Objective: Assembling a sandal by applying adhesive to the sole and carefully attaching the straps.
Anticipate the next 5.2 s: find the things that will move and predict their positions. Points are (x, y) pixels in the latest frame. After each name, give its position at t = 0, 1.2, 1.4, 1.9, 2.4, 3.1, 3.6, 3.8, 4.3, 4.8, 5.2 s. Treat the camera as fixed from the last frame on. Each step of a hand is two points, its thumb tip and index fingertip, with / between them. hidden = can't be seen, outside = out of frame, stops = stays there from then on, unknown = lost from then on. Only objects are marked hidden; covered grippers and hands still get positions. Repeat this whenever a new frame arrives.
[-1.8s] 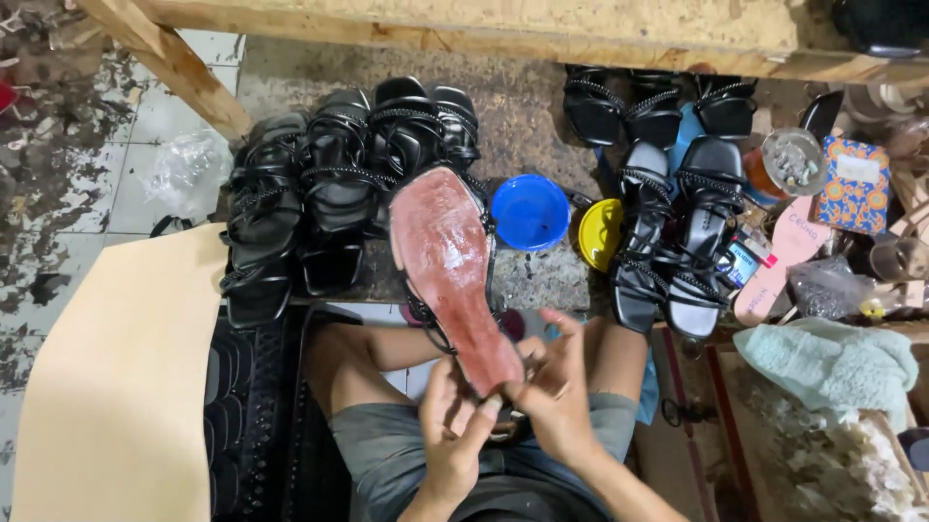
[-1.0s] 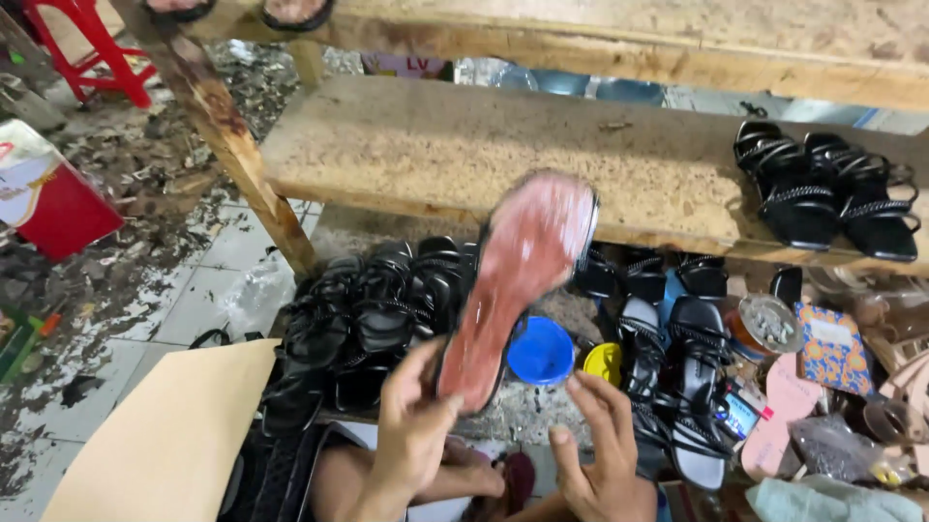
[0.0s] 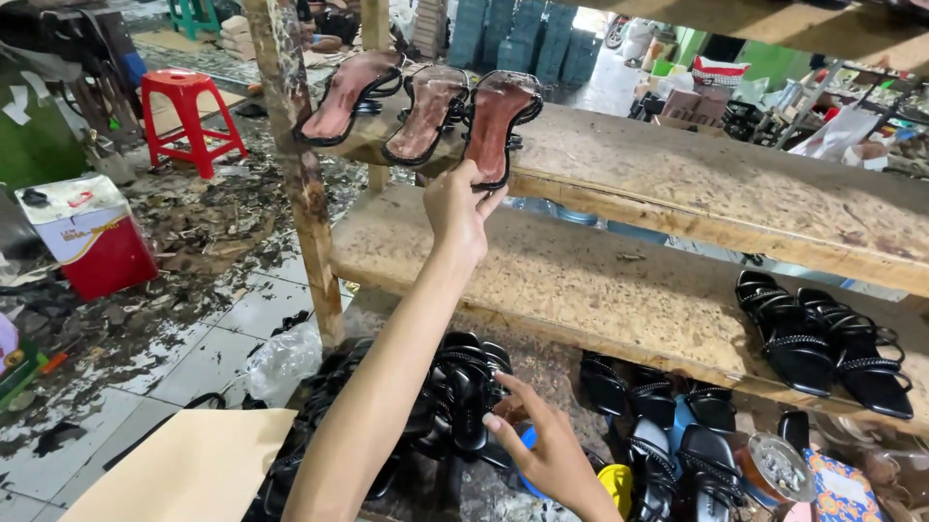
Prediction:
black sandal with glossy reddish sole: (496, 128) (518, 137) (518, 137) hidden hidden hidden hidden hidden hidden hidden hidden
black strappy sandal with pale pink sole: (787, 339) (787, 339) (787, 339) (787, 339) (787, 339) outside outside outside outside outside outside
left hand: (482, 175)/(472, 179) (528, 286)/(501, 266) (572, 500)/(569, 496) outside outside outside outside outside outside outside outside
right hand: (489, 421)/(492, 376) (566, 468)/(589, 422) (585, 514)/(609, 468) (766, 467)/(793, 447) (816, 378)/(856, 356) outside/(575, 504) (545, 508)/(560, 465) (560, 506)/(567, 477) outside outside outside

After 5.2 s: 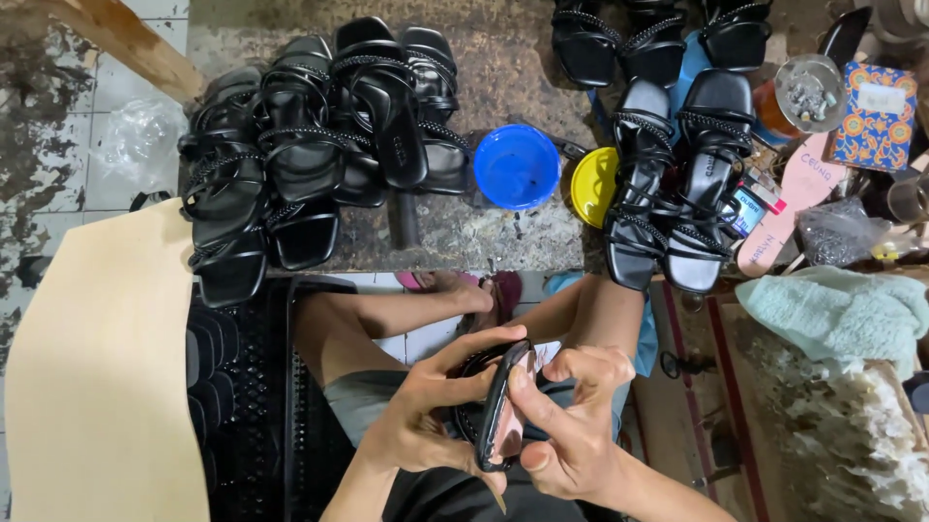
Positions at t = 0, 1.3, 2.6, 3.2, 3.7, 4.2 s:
black strappy sandal with pale pink sole: (496, 413) (506, 416) (523, 433) (512, 432) (515, 439) (509, 434)
left hand: (494, 461)/(505, 371) (494, 490)/(511, 358) (508, 502)/(527, 378) (501, 510)/(527, 375) (506, 503)/(533, 374) (512, 482)/(526, 358)
right hand: (545, 451)/(515, 374) (521, 505)/(503, 439) (542, 498)/(532, 422) (550, 515)/(524, 426) (553, 487)/(535, 404) (517, 443)/(544, 364)

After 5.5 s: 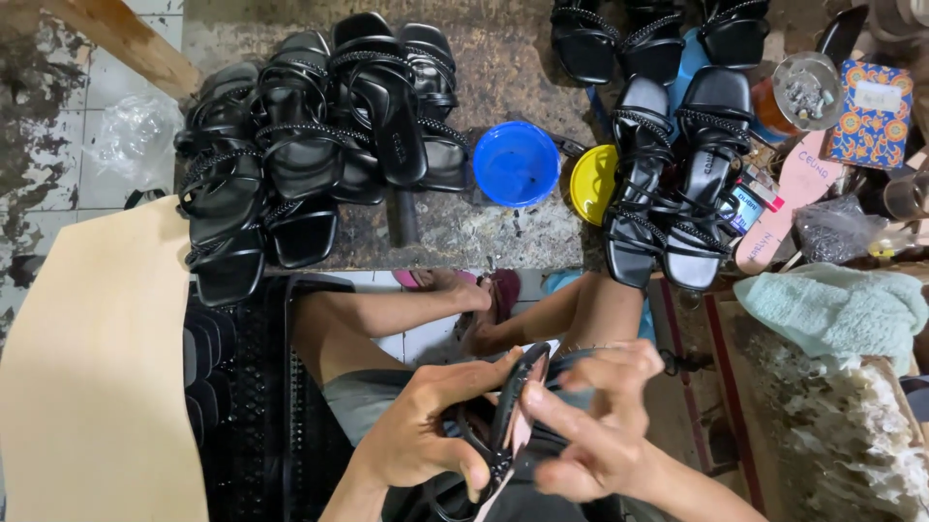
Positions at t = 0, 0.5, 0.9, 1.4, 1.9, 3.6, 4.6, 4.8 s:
black strappy sandal with pale pink sole: (505, 432) (489, 437) (456, 404) (429, 387) (485, 398) (495, 410) stops
left hand: (485, 470)/(516, 351) (428, 371)/(487, 351) (396, 365)/(439, 379) (389, 385)/(430, 351) (423, 419)/(471, 390) (434, 440)/(493, 405) stops
right hand: (556, 485)/(527, 400) (537, 392)/(550, 281) (535, 341)/(563, 241) (512, 205)/(521, 169) (547, 426)/(524, 345) (523, 468)/(528, 386) (522, 490)/(512, 424) (539, 450)/(526, 389)

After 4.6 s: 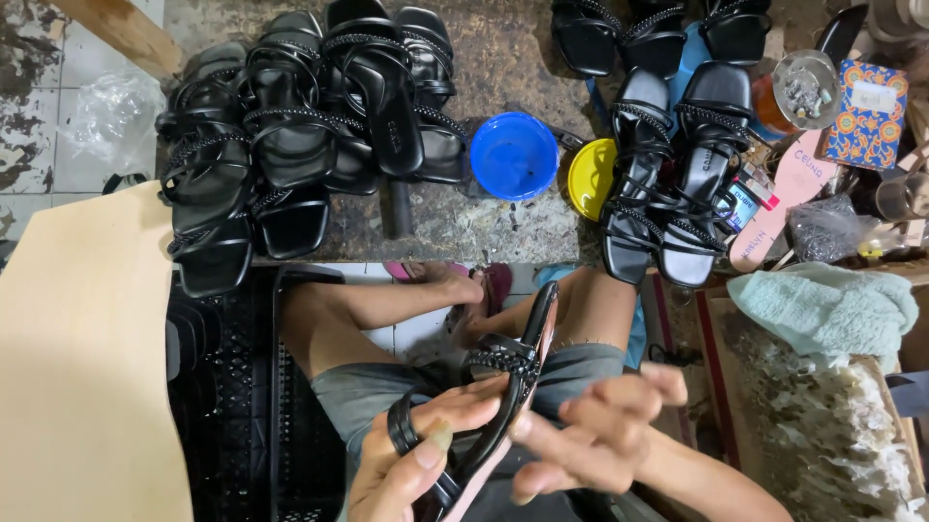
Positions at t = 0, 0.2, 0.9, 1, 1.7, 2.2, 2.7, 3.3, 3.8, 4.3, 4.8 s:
black strappy sandal with pale pink sole: (501, 413) (504, 418) (500, 416) (501, 415) (451, 391) (449, 388) (481, 405) (499, 408) (505, 412) (496, 405) (486, 398)
left hand: (440, 447)/(495, 406) (443, 450)/(499, 409) (444, 451)/(501, 410) (441, 444)/(498, 408) (401, 395)/(452, 360) (400, 412)/(451, 373) (440, 442)/(485, 393) (440, 451)/(493, 404) (438, 457)/(496, 412) (432, 434)/(485, 397) (435, 406)/(481, 369)
right hand: (526, 498)/(516, 430) (545, 459)/(532, 395) (550, 443)/(528, 386) (552, 458)/(533, 390) (501, 201)/(514, 171) (562, 309)/(537, 268) (532, 434)/(522, 365) (562, 467)/(535, 400) (566, 469)/(540, 410) (540, 483)/(525, 396) (506, 481)/(526, 386)

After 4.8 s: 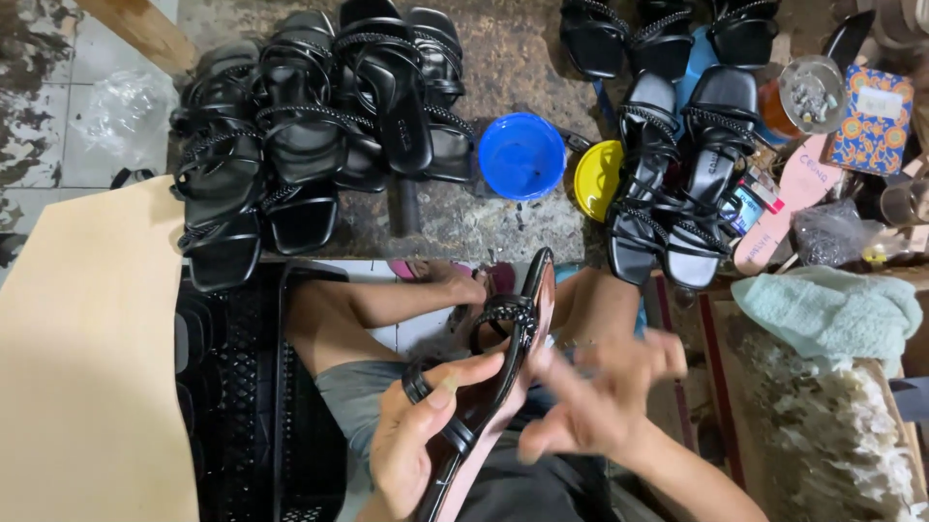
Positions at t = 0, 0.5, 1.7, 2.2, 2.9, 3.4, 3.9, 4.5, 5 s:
black strappy sandal with pale pink sole: (496, 389) (460, 366) (507, 367) (523, 365) (526, 367) (515, 358) (496, 339) (475, 314) (449, 317)
left hand: (447, 396)/(492, 361) (427, 341)/(457, 301) (467, 380)/(506, 342) (476, 397)/(520, 347) (484, 391)/(530, 349) (473, 367)/(517, 331) (450, 332)/(490, 296) (440, 320)/(446, 257) (402, 317)/(406, 252)
right hand: (515, 473)/(537, 378) (542, 250)/(538, 216) (538, 442)/(527, 360) (545, 508)/(522, 436) (539, 507)/(522, 433) (521, 509)/(511, 431) (513, 499)/(489, 437) (524, 393)/(525, 340) (530, 207)/(522, 207)

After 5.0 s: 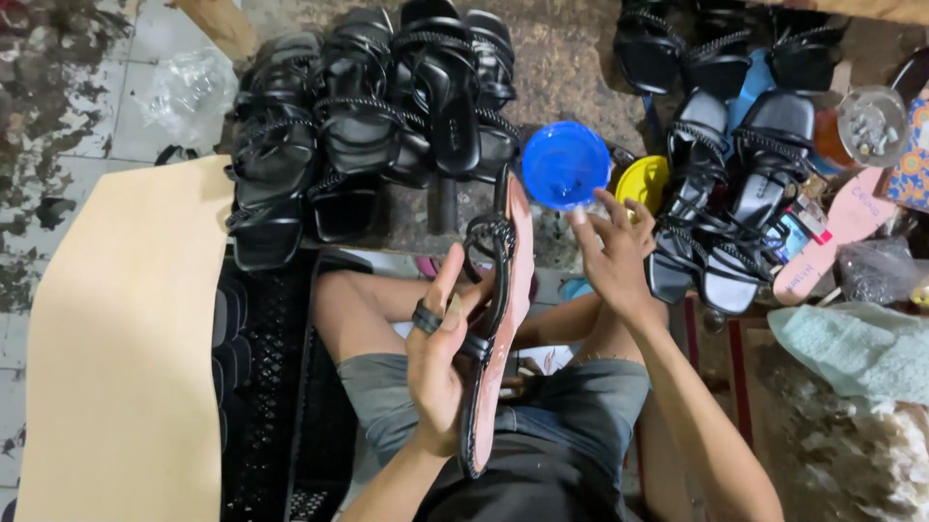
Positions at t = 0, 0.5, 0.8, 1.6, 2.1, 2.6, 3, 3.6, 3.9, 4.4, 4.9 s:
black strappy sandal with pale pink sole: (496, 319) (562, 336) (563, 336) (565, 338) (518, 318) (493, 292) (554, 302) (602, 383) (612, 413) (620, 437) (612, 429)
left hand: (453, 315)/(457, 251) (518, 350)/(517, 265) (522, 355)/(511, 265) (528, 351)/(521, 263) (471, 308)/(485, 251) (446, 285)/(445, 226) (503, 302)/(505, 228) (552, 374)/(555, 285) (566, 398)/(569, 306) (585, 421)/(590, 328) (574, 412)/(583, 330)
right hand: (576, 216)/(565, 215) (568, 485)/(538, 408) (588, 508)/(544, 438) (587, 521)/(538, 464) (591, 258)/(595, 229) (576, 226)/(571, 225) (550, 496)/(517, 410) outside/(557, 497) outside outside outside/(580, 505)

